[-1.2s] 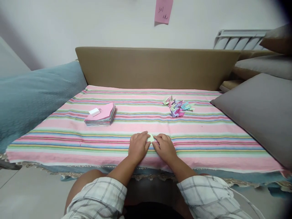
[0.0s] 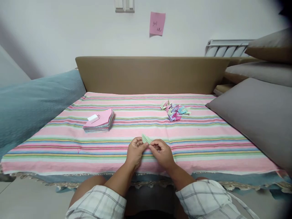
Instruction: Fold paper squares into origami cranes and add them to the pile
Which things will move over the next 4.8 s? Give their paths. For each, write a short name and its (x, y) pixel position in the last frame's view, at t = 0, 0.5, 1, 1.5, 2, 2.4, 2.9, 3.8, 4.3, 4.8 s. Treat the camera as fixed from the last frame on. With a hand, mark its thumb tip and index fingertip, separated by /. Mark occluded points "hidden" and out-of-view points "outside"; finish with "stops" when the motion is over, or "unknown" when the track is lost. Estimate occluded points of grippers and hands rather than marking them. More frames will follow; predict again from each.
light green origami crane: (146, 140) (150, 140) (149, 142) (151, 143) (153, 140) (152, 141) (150, 140) (153, 126) (152, 109) (151, 114)
left hand: (150, 143)/(145, 140) (150, 146)/(148, 142) (149, 147)/(151, 143) (154, 148)/(150, 144) (156, 145)/(153, 142) (152, 145)/(150, 143) (152, 143)/(149, 141) (154, 124)/(153, 127) (153, 108)/(152, 111) (151, 111)/(151, 113)
right hand: (150, 146)/(150, 145) (154, 142)/(154, 142) (152, 143)/(152, 143) (153, 146)/(152, 145) (154, 143)/(152, 142) (154, 143)/(151, 144) (152, 143)/(151, 142) (157, 126)/(155, 126) (154, 108)/(154, 110) (154, 112)/(153, 112)

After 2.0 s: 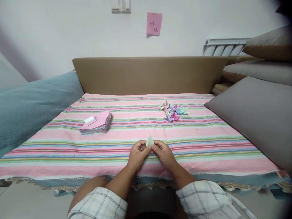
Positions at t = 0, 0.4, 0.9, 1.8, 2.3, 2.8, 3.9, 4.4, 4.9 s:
light green origami crane: (150, 142) (150, 143) (147, 143) (150, 128) (149, 111) (148, 115) stops
left hand: (153, 147)/(150, 144) (149, 147)/(147, 146) (149, 145)/(146, 143) (151, 126)/(150, 129) (150, 110)/(150, 113) (148, 112)/(149, 114) (149, 114)/(149, 117) stops
right hand: (152, 146)/(149, 144) (151, 145)/(148, 146) (149, 146)/(148, 144) (154, 128)/(152, 128) (152, 109)/(152, 112) (151, 113)/(150, 113) (150, 116)/(150, 112) (150, 116)/(151, 115) (150, 116)/(151, 115)

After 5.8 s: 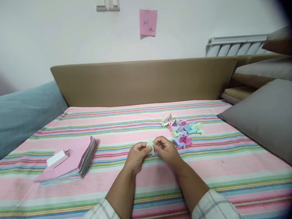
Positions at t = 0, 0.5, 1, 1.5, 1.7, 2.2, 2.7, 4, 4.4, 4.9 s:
right hand: (154, 146)/(154, 144) (154, 145)/(153, 145) (153, 144)/(152, 141) (153, 145)/(151, 141) (151, 147)/(150, 144) (151, 147)/(151, 145) (152, 146)/(154, 148) (152, 146)/(153, 148) (148, 151)/(149, 151) (147, 152)/(150, 155)

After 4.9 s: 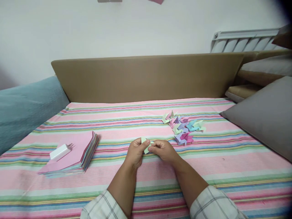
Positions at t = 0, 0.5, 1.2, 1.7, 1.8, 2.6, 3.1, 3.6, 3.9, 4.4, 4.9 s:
light green origami crane: (146, 144) (151, 137) (153, 137) (154, 140) (152, 140) (151, 139) (150, 139) (153, 140) stops
left hand: (150, 141)/(149, 144) (153, 143)/(149, 142) (150, 140)/(146, 140) (150, 139)/(147, 138) (150, 139)/(146, 137) (148, 138)/(148, 144) (150, 140)/(151, 139) (151, 141)/(153, 142) (150, 140)/(150, 139) (151, 139)/(149, 144) (151, 139)/(152, 148)
right hand: (148, 148)/(151, 151) (152, 140)/(153, 143) (160, 133)/(154, 137) (157, 138)/(157, 140) (156, 139)/(158, 141) (154, 140)/(154, 140) (153, 140)/(155, 138) (155, 137)/(154, 136) (155, 137)/(152, 138) (153, 138)/(153, 142) (153, 138)/(153, 142)

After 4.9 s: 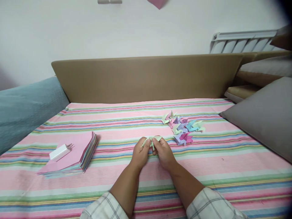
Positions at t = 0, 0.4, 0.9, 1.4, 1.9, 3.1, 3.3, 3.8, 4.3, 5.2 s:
left hand: (151, 139)/(152, 148) (152, 140)/(153, 148) (152, 139)/(153, 148) (148, 136)/(152, 141) (146, 136)/(151, 141) (151, 140)/(150, 139) (151, 139)/(150, 139) (151, 140)/(150, 139) (148, 136)/(147, 142) (147, 136)/(149, 140)

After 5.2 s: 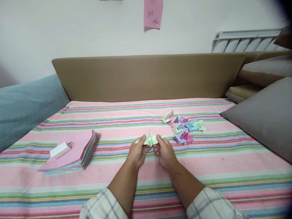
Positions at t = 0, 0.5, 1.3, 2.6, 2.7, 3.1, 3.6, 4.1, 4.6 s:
light green origami crane: (150, 141) (150, 140) (151, 136) (204, 132) (201, 133) (197, 134) stops
left hand: (147, 135)/(149, 139) (144, 135)/(145, 137) (145, 135)/(145, 140) (136, 132)/(143, 138) (136, 131)/(143, 139) (138, 132)/(143, 139) (139, 132)/(143, 139) stops
right hand: (156, 134)/(156, 141) (160, 132)/(159, 140) (154, 138)/(156, 137) (210, 136)/(207, 139) (208, 135)/(204, 138) (202, 135)/(200, 140) (201, 136)/(199, 143) stops

